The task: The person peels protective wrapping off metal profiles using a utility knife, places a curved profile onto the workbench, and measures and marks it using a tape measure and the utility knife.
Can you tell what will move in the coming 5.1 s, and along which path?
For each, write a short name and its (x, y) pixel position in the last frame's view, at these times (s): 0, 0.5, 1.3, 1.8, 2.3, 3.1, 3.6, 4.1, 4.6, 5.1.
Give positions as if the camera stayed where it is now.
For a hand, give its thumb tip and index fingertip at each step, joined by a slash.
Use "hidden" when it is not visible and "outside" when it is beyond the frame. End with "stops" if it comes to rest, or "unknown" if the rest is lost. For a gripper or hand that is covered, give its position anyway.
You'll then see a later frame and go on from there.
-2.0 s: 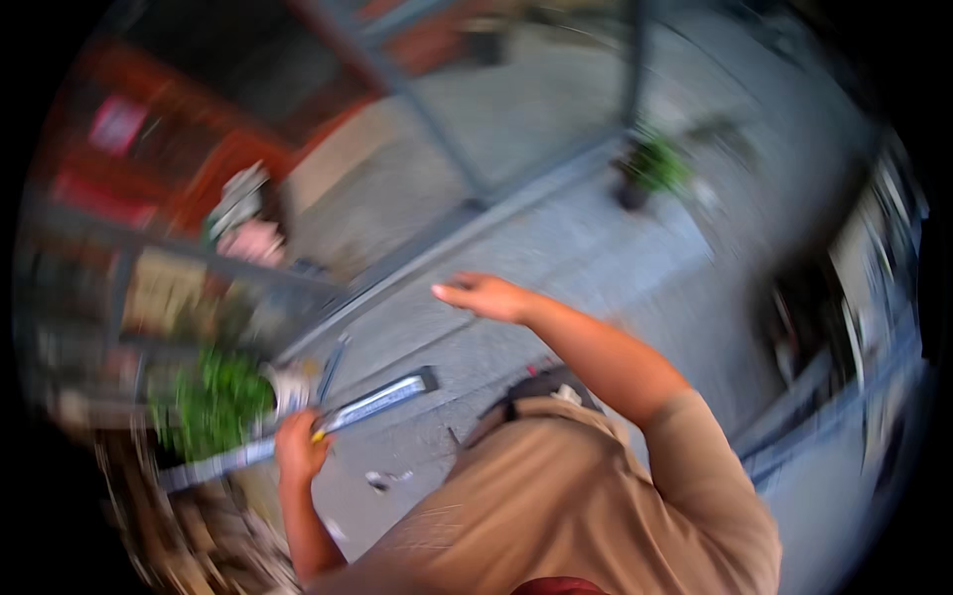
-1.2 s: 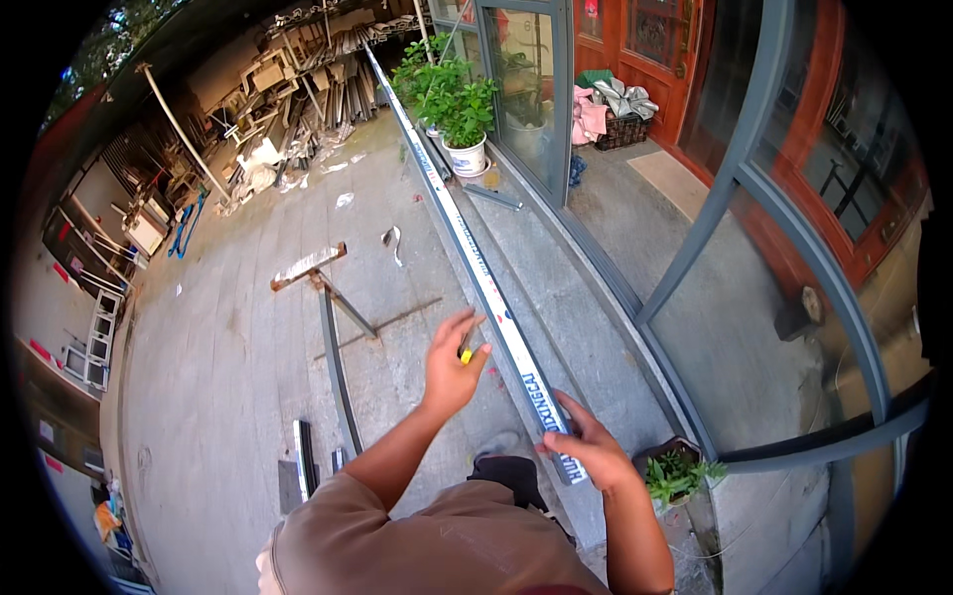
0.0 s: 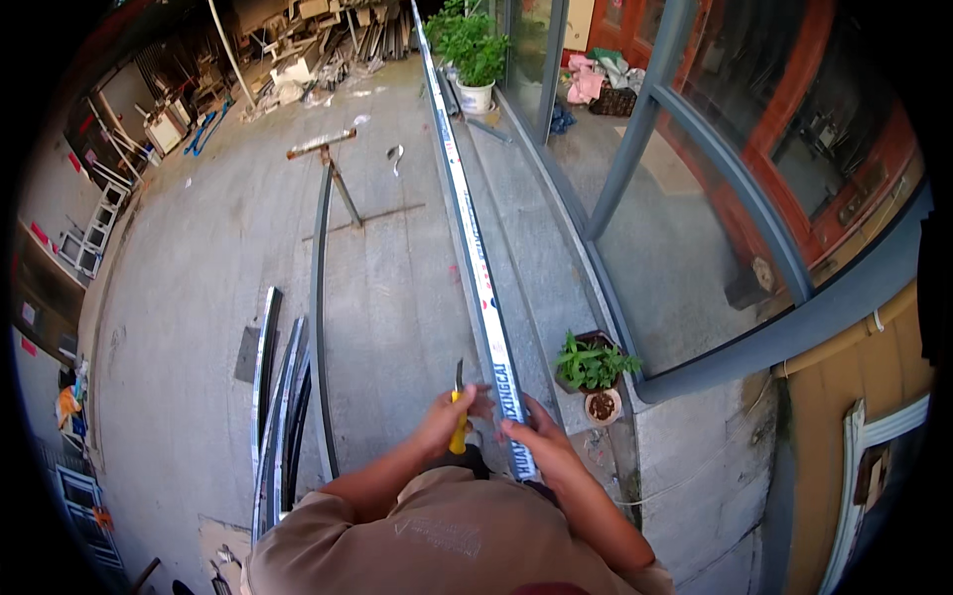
long gray metal profile with printed film: (475, 245) (458, 333) (492, 433) (517, 484) (520, 508) (502, 477) (489, 449) (469, 303) (447, 304) (469, 316)
yellow utility knife: (457, 405) (455, 467) (495, 524) (528, 563) outside outside outside outside outside outside
left hand: (473, 389)/(486, 393) (466, 448)/(475, 449) (522, 518)/(496, 498) (565, 557)/(523, 532) outside/(523, 575) outside/(523, 586) outside/(514, 585) outside outside outside
right hand: (506, 424)/(515, 397) (476, 501)/(487, 476) (560, 477)/(555, 476) (599, 398)/(593, 412) (490, 303)/(477, 325) (541, 354)/(530, 352) (602, 449)/(568, 448) (456, 248)/(449, 263) (448, 336)/(444, 352) (443, 255)/(444, 263)

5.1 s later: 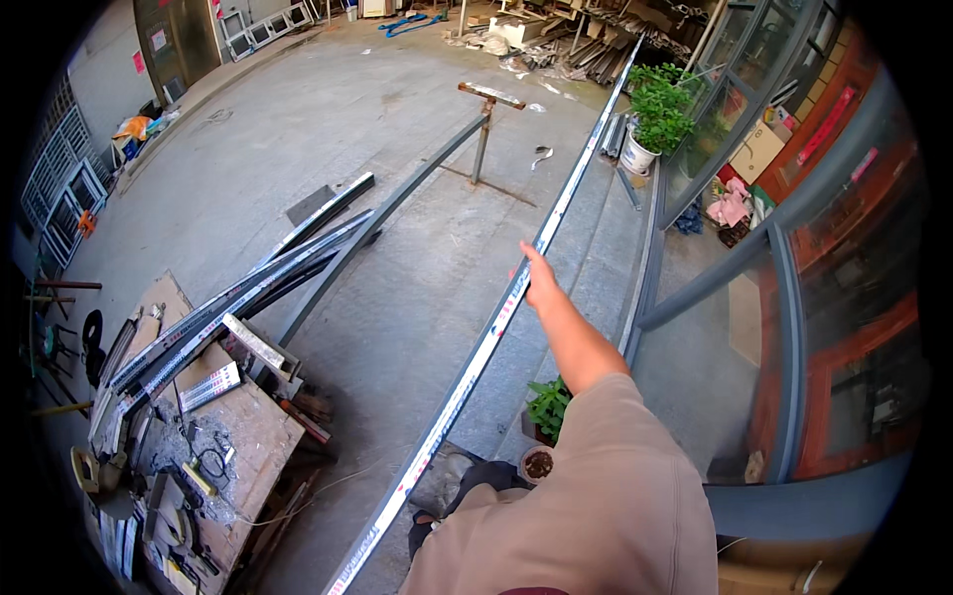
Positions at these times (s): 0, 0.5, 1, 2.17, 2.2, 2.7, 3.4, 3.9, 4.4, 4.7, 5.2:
long gray metal profile with printed film: (514, 295) (509, 376) (356, 511) (294, 451) (290, 451) (257, 443) (214, 522) (182, 542) (189, 528) stops
right hand: (531, 240)/(527, 251) (497, 364)/(495, 369) (397, 419)/(390, 424) (290, 418)/(299, 423) (287, 419)/(296, 424) (261, 401)/(273, 410) (240, 449)/(261, 424) (212, 529)/(201, 500) (214, 534)/(193, 505) (216, 536)/(192, 505) (211, 535)/(205, 515)

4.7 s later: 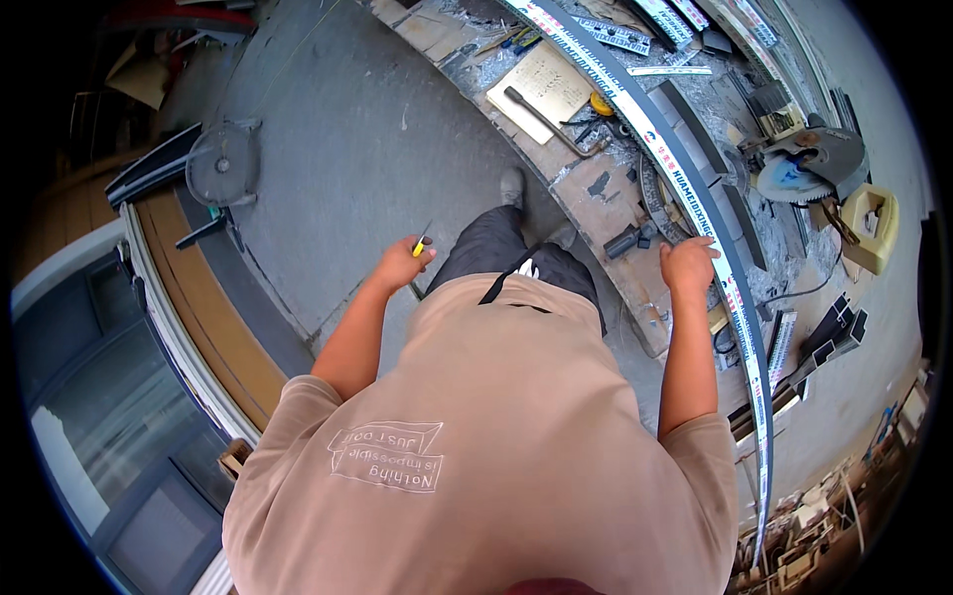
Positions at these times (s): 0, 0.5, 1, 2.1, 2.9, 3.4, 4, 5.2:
long gray metal profile with printed film: (692, 201) (688, 189) (663, 109) (628, 94) (617, 92) (618, 107) (617, 105) outside
yellow utility knife: (420, 247) (398, 288) (391, 199) (389, 225) (434, 103) (477, 94) (529, 110) (529, 110)
left hand: (433, 254)/(426, 248) (408, 285)/(403, 290) (379, 198)/(378, 204) (388, 224)/(377, 225) (427, 95)/(418, 91) (474, 69)/(464, 64) (505, 37)/(506, 38) outside
right hand: (665, 247)/(714, 240) (669, 242)/(694, 249) (693, 239)/(714, 249) (620, 126)/(646, 115) (644, 139)/(654, 129) (641, 153)/(656, 126) (639, 154)/(658, 127) (524, 48)/outside

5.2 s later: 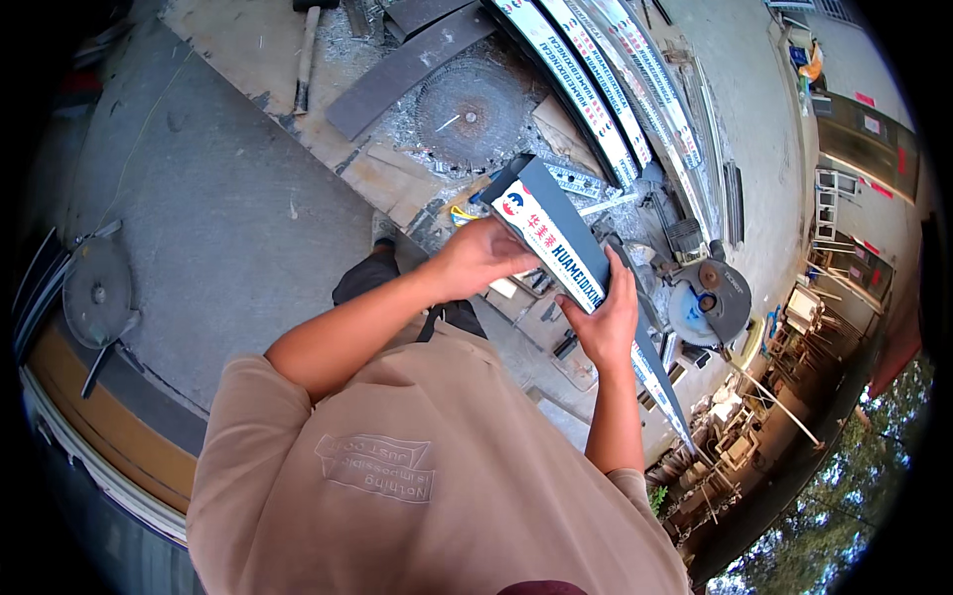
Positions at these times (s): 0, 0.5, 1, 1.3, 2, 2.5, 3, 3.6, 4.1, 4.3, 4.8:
long gray metal profile with printed film: (588, 271) (586, 283) (583, 285) (581, 292) (586, 318) (577, 359) (549, 350) (546, 351) (542, 351) (546, 356) (540, 364)
left hand: (532, 264)/(538, 243) (502, 250)/(507, 201) (488, 211)/(500, 181) (489, 212)/(505, 192) (477, 239)/(480, 225) (460, 282)/(434, 276) (423, 272)/(388, 265) (438, 308)/(413, 300) (430, 299)/(410, 299) (455, 327)/(443, 330) (451, 362)/(445, 372)
right hand: (564, 301)/(611, 249) (566, 321)/(617, 273) (568, 326)/(618, 278) (568, 331)/(620, 281) (560, 347)/(614, 298) (545, 359)/(602, 320) (527, 367)/(580, 328) (521, 361)/(569, 321) (517, 363)/(565, 323) (520, 361)/(569, 323) (517, 373)/(564, 333)

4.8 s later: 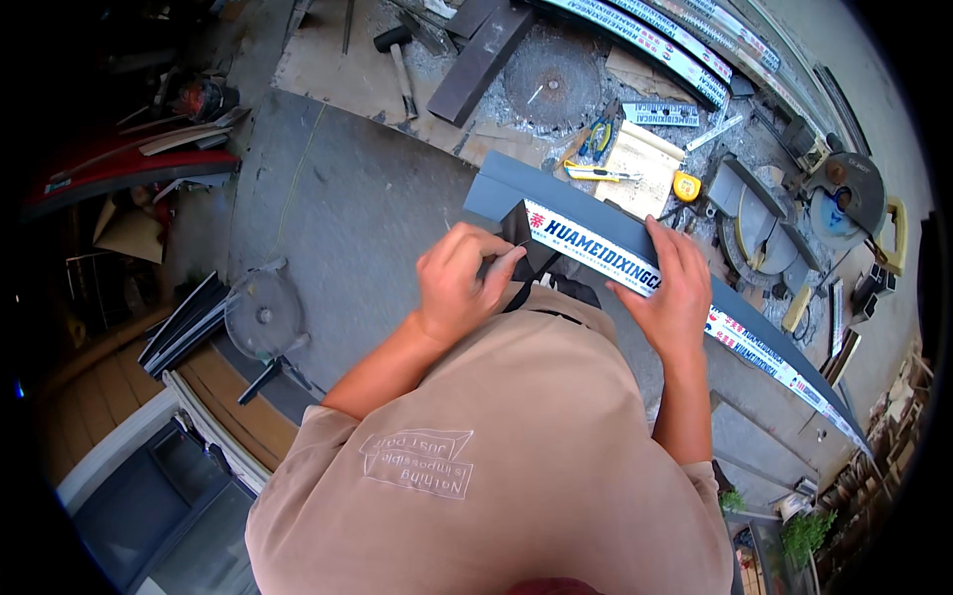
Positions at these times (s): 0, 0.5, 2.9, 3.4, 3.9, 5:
long gray metal profile with printed film: (625, 256) (621, 262) (722, 305) (768, 254) (768, 197) (667, 223)
left hand: (515, 249)/(503, 251) (484, 250)/(470, 249) unknown
right hand: (621, 288)/(652, 223) (626, 297)/(650, 236) (622, 279)/(658, 216) (717, 285)/(787, 191) (741, 263)/(808, 165) (706, 237)/(696, 230)

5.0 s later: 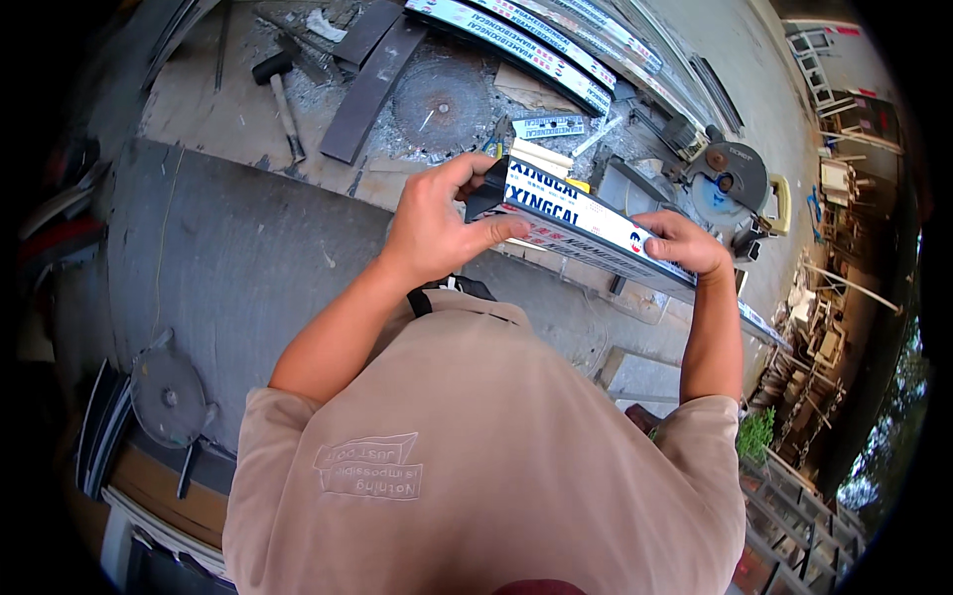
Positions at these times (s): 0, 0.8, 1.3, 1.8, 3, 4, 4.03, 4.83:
long gray metal profile with printed film: (618, 245) (584, 287) (566, 293) (560, 290) (562, 290) (550, 281) (550, 280) (566, 265)
left hand: (525, 231)/(501, 174) (457, 227)/(464, 220) (452, 240)/(459, 232) (458, 244)/(461, 233) (504, 230)/(511, 243) (419, 216)/(425, 199) (417, 221)/(421, 201) (465, 261)/(455, 211)
right hand: (646, 249)/(621, 240) (594, 310)/(598, 272) (585, 321)/(591, 287) (575, 322)/(587, 286) (560, 325)/(579, 284) (572, 314)/(590, 269) (572, 314)/(591, 269) (577, 297)/(601, 257)

